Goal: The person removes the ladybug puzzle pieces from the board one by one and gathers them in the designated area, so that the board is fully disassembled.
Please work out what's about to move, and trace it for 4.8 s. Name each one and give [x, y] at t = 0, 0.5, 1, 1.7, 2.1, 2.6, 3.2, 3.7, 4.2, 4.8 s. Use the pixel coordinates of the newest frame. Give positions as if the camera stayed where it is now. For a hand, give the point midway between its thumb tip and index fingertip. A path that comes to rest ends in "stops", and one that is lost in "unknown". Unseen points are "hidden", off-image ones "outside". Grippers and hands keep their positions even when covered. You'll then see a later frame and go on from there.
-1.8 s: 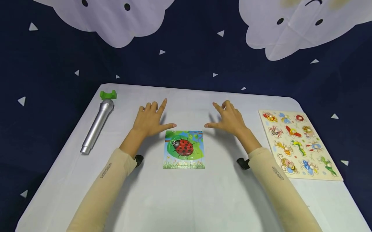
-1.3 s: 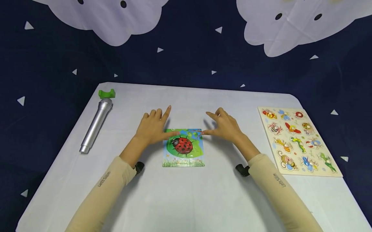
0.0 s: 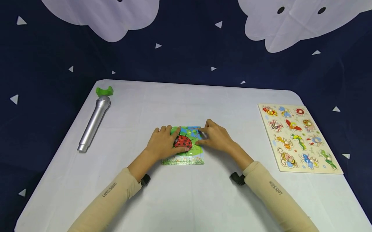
blue and green corner puzzle piece: [194, 132] [194, 132] [194, 133] [193, 133] [193, 132] [206, 129] [250, 133] [252, 134] stops
right hand: [198, 137] [196, 136] [196, 136] [196, 136] [195, 136] [209, 132] [253, 135] [255, 136] [220, 131] [187, 135]

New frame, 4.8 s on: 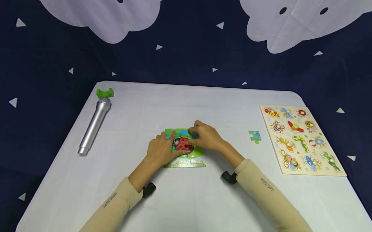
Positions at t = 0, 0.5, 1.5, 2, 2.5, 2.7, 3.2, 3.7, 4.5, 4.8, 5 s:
blue, green and red edge puzzle piece: [184, 134] [183, 134] [183, 134] [182, 134] [182, 134] [182, 134] [182, 134] [204, 133] [235, 134] stops
right hand: [188, 137] [188, 137] [186, 138] [185, 139] [184, 139] [184, 140] [185, 136] [207, 134] [238, 135] stops

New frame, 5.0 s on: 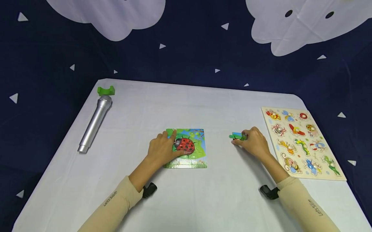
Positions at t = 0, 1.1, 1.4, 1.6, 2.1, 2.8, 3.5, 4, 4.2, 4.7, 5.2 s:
green corner puzzle piece with ladybug eye: [170, 134] [170, 134] [170, 134] [170, 134] [172, 134] [172, 134] [185, 136] [210, 136] [217, 135] stops
left hand: [181, 142] [171, 142] stops
right hand: [239, 138] [181, 138] [178, 138] [178, 138] [177, 139] [177, 139] [188, 138] [213, 138] [220, 138] [221, 138] [206, 143]

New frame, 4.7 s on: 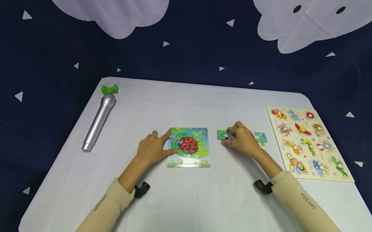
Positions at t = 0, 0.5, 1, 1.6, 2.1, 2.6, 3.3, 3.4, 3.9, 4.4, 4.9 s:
left hand: [175, 141] [175, 141] [188, 152] stops
right hand: [225, 137] [209, 142] [197, 148] [198, 148] [198, 147] [198, 146] [204, 148] stops

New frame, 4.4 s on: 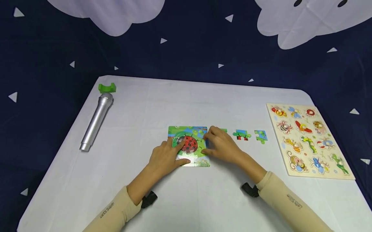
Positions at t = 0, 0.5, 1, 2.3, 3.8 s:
red and light green edge puzzle piece: [199, 145] [199, 145] [198, 144] [264, 152] [264, 152]
left hand: [188, 152] [188, 152] [188, 151] [187, 152] [180, 151]
right hand: [204, 147] [202, 146] [203, 146] [267, 154] [188, 145]

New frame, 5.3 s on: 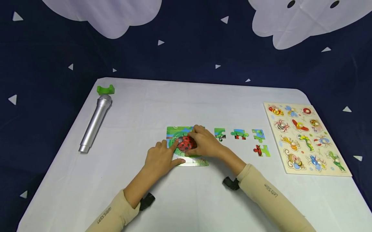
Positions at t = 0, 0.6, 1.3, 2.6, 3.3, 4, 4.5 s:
red black-spotted puzzle piece: [188, 144] [190, 145] [229, 147] [243, 147] stops
left hand: [182, 151] [182, 151] [182, 151] [182, 151] [174, 150] stops
right hand: [187, 147] [193, 146] [230, 148] [237, 148] [195, 147] [177, 150] [178, 153]

